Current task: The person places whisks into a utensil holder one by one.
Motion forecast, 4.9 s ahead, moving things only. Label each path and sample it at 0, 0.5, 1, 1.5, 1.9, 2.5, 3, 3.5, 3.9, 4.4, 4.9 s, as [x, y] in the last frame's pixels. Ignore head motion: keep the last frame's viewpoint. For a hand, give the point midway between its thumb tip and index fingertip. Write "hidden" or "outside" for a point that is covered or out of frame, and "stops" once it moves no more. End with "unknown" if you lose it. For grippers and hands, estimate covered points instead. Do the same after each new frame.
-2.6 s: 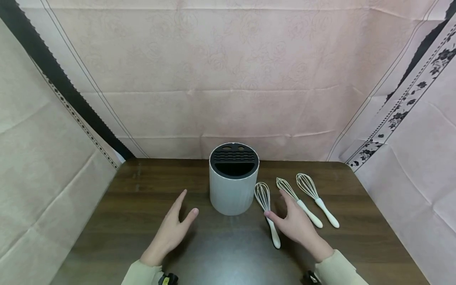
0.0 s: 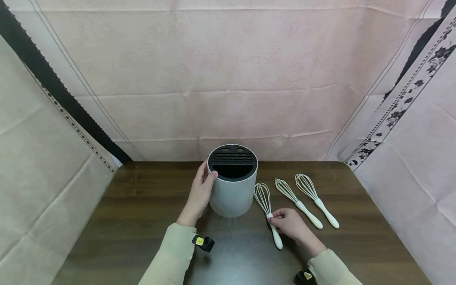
white whisk: [269, 215] [276, 201] [287, 172] [284, 157] [272, 150] [258, 152] [247, 159] [238, 167] [238, 168] [236, 172] [236, 173]
right hand: [268, 219] [274, 205] [283, 178] [278, 164] [266, 158] [250, 159] [240, 165] [233, 175] [233, 176] [235, 176] [244, 174]

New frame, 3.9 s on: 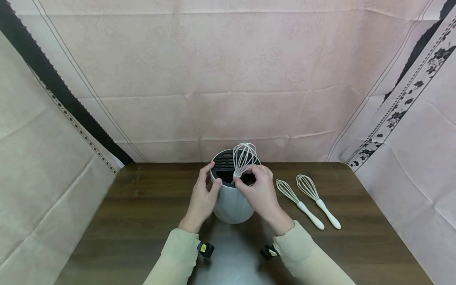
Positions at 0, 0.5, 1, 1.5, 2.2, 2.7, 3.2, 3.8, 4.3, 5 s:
white whisk: [300, 204] [300, 204] [300, 204] [300, 204] [300, 204] [297, 202] [298, 203] [298, 201] [296, 195] [287, 164]
right hand: [235, 177] [236, 177] [246, 175] [268, 183] [292, 195] [298, 200] [299, 204] [297, 204] [295, 197] [286, 168]

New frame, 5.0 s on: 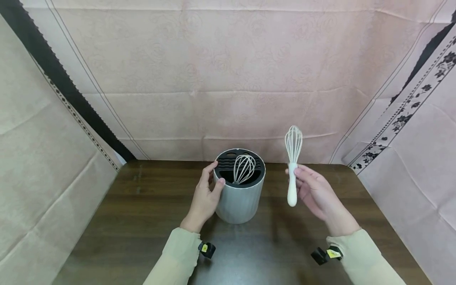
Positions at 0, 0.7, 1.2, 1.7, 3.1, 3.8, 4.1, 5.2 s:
white whisk: [293, 165] [262, 125] [247, 135] [237, 147] [229, 170] stops
white whisk: [316, 193] [316, 193] [316, 193] [316, 193] [316, 193] [316, 193] [316, 193] [321, 203]
right hand: [290, 169] [257, 129] [242, 140] [235, 147] [267, 149] [303, 183] [316, 194] [321, 206]

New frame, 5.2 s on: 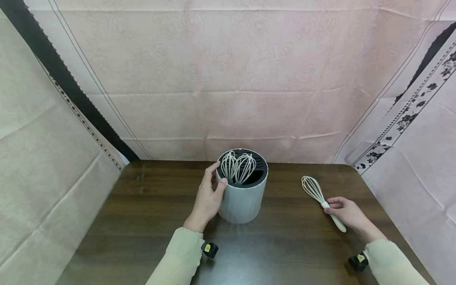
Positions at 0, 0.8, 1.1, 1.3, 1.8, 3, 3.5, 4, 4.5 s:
white whisk: [324, 203] [322, 203] [318, 189] [317, 180] [319, 173] [316, 161] [309, 157] [293, 160] [282, 166]
right hand: [324, 206] [322, 206] [315, 191] [312, 183] [307, 175] [293, 156] [289, 152] [273, 157] [264, 163]

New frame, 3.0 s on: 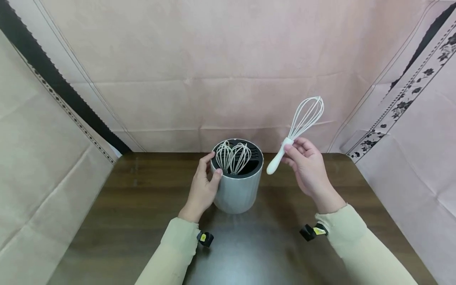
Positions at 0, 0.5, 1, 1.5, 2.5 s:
white whisk: [291, 138] [288, 134] [271, 139] [261, 146] [253, 159]
right hand: [285, 143] [281, 139] [265, 144] [256, 151] [249, 164]

